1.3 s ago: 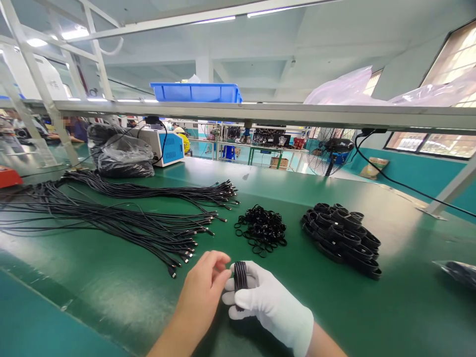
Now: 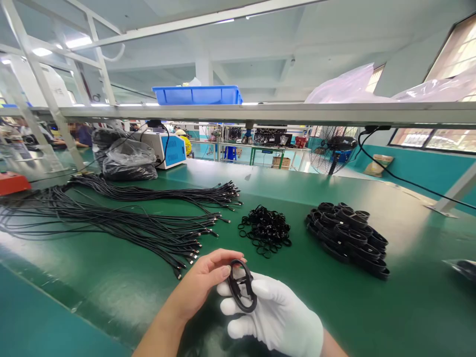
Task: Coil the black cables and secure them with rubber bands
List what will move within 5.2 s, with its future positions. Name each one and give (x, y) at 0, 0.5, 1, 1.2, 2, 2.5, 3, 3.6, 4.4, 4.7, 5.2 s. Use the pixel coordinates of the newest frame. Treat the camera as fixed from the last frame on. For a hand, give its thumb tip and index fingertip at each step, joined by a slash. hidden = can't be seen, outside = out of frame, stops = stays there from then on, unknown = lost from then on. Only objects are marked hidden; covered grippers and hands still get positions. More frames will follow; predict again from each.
coiled black cable: (242, 286) (243, 286) (248, 284) (247, 284) (249, 294) (253, 301) (248, 295) (238, 283) (240, 289) (243, 287) (243, 285)
left hand: (233, 269)/(243, 258) (235, 289)/(241, 298) (218, 286)/(228, 287) (218, 289)/(228, 288) (227, 286)/(232, 290) (216, 294)/(224, 305) (218, 281)/(227, 275) (237, 270)/(240, 261) (226, 276)/(240, 267) (237, 296)/(238, 304) (233, 285)/(232, 296)
right hand: (254, 287)/(231, 278) (247, 316)/(231, 274) (245, 305)/(238, 269) (247, 305)/(238, 269) (263, 311)/(236, 278) (265, 325)/(236, 282) (259, 313)/(236, 271) (245, 280)/(230, 279) (239, 311)/(228, 277) (239, 318)/(230, 278) (234, 316)/(232, 281)

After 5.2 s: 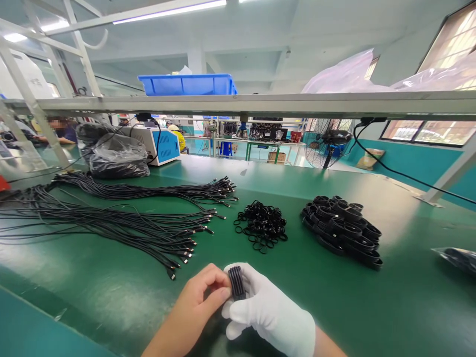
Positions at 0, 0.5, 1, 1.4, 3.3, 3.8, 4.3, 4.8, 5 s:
coiled black cable: (237, 285) (233, 293) (234, 276) (238, 269) hidden hidden hidden hidden hidden
pile of coiled black cables: (341, 227) (341, 227) (341, 227) (341, 227) (341, 227) (341, 227) (338, 211) (326, 199) (319, 204)
left hand: (227, 286)/(226, 296) (221, 281)/(239, 271) (223, 266)/(229, 251) (219, 264)/(225, 253) unknown
right hand: (228, 318)/(227, 281) (225, 334)/(220, 291) (238, 292)/(238, 252) (246, 282)/(246, 246) (379, 214)/(380, 210) (367, 267)/(348, 253) (369, 245)/(357, 236) (351, 220)/(354, 216) (351, 225)/(353, 219)

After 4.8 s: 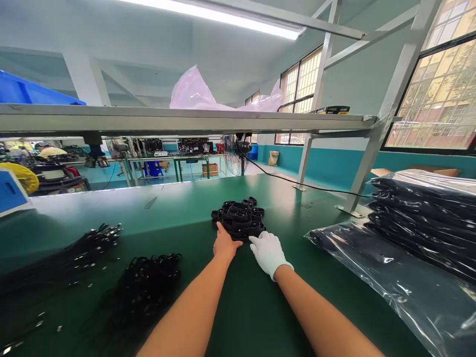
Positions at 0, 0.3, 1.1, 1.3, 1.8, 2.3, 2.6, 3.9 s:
left hand: (234, 235)/(228, 230) (239, 255)/(234, 245) unknown
right hand: (252, 245)/(254, 237) (251, 252)/(253, 243) (200, 347)/(208, 320) unknown

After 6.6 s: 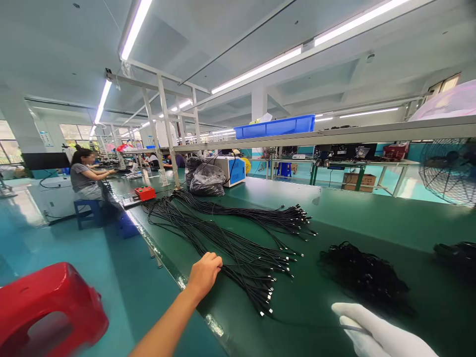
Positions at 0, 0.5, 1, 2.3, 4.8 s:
long black cable: hidden hidden hidden (207, 279) (229, 308)
left hand: (223, 266)/(222, 261) (206, 246)/(204, 240) (198, 248)/(196, 242) (192, 257)/(196, 258) outside/(332, 346)

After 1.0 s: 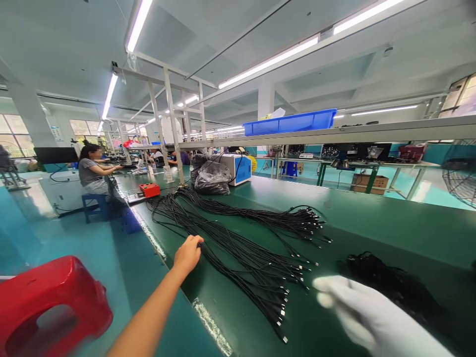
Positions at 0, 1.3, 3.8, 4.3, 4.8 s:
long black cable: hidden (212, 286) (238, 325) (274, 309) (279, 297)
left hand: (203, 251)/(201, 244) (196, 260)/(200, 262) outside outside outside
right hand: (318, 279)/(306, 282) (237, 262)/(238, 268) unknown

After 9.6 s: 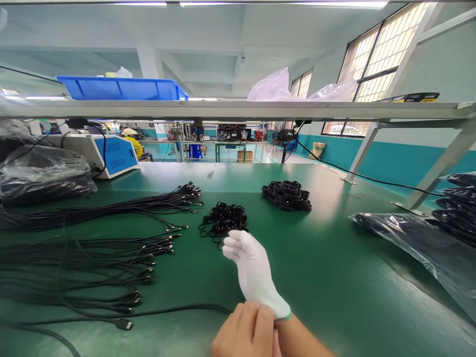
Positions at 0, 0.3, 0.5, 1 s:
long black cable: (134, 313) (134, 313) (107, 320) (63, 327)
right hand: (243, 232)/(234, 234) (246, 227)/(226, 231) (244, 226)/(222, 233) (193, 326)/(167, 344)

